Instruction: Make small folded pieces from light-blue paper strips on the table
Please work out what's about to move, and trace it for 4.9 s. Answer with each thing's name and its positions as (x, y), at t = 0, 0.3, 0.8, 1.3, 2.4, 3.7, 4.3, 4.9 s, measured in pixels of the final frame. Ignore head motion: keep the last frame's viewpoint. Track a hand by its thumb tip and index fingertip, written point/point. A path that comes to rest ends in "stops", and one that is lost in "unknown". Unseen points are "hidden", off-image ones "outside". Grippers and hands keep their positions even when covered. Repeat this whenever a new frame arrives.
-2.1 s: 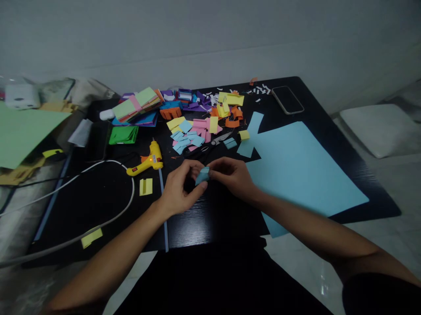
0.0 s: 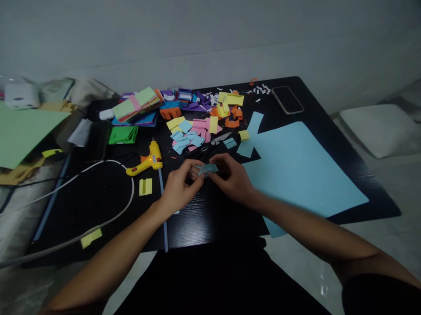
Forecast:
right hand: (209, 171)/(209, 163) (213, 169)/(208, 168) (209, 172)/(211, 171) (210, 169)/(210, 169) (210, 171)/(210, 173) (210, 176)/(205, 176) (211, 174)/(209, 168) (207, 172)/(208, 169)

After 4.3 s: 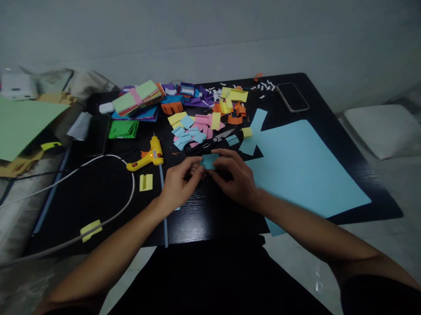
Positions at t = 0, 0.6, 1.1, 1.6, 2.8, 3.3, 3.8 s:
small light-blue paper piece: (210, 162) (211, 164) (211, 165) (211, 164) (208, 170) stops
left hand: (203, 168)/(206, 161) (202, 168)/(206, 160) (202, 169)/(206, 160) (203, 171)/(207, 160) (201, 173)/(202, 168) stops

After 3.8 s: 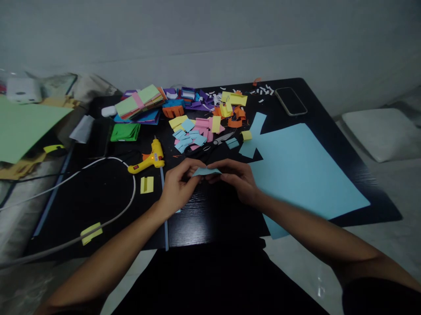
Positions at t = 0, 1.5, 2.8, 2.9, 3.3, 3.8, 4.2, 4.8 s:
right hand: (218, 175)/(209, 168) (209, 171)/(211, 167) (209, 170)/(208, 170) (209, 170)/(208, 170) (209, 172)/(206, 168) (209, 171)/(208, 169) (212, 166)/(211, 165) (208, 175)/(209, 166)

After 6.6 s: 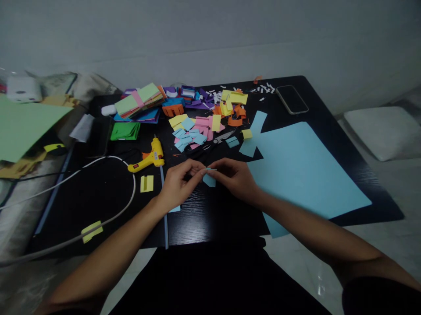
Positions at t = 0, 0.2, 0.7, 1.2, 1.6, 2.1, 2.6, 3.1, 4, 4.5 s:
small light-blue paper piece: (209, 178) (210, 178) (212, 171) (209, 164) (205, 174) (206, 176) (206, 174) (205, 166) stops
right hand: (206, 173)/(207, 170) (207, 172)/(208, 172) (208, 174)/(211, 167) (209, 169)/(215, 163) (207, 173)/(207, 168) (209, 172)/(209, 170) (207, 173)/(207, 166) (209, 168)/(214, 166) (213, 171)/(212, 170) (208, 174)/(210, 165)

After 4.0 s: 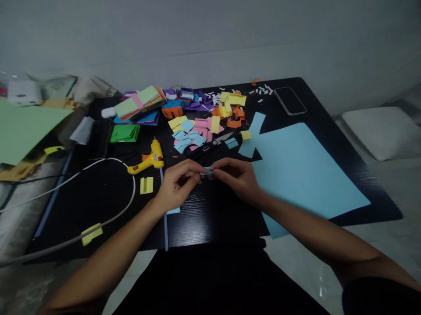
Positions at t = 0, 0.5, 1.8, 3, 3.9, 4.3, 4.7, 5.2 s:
small light-blue paper piece: (207, 171) (206, 170) (205, 171) (212, 161) (214, 158) (213, 157) (212, 159) (214, 156)
yellow hot glue gun: (152, 158) (152, 158) (152, 158) (153, 142) (189, 166) (189, 167) (193, 170) (178, 162)
left hand: (201, 174)/(207, 173) (205, 173)/(205, 168) (203, 170)/(203, 174) (155, 155)/(151, 142) (190, 173)/(184, 178) (190, 175)/(185, 178) (194, 177)/(190, 180) (181, 170)/(177, 164)
right hand: (212, 173)/(211, 171) (208, 175)/(210, 166) (206, 171)/(207, 172) (213, 164)/(211, 160) (214, 160)/(216, 157) (215, 159)/(215, 155) (214, 162)/(212, 157) (217, 158)/(216, 153)

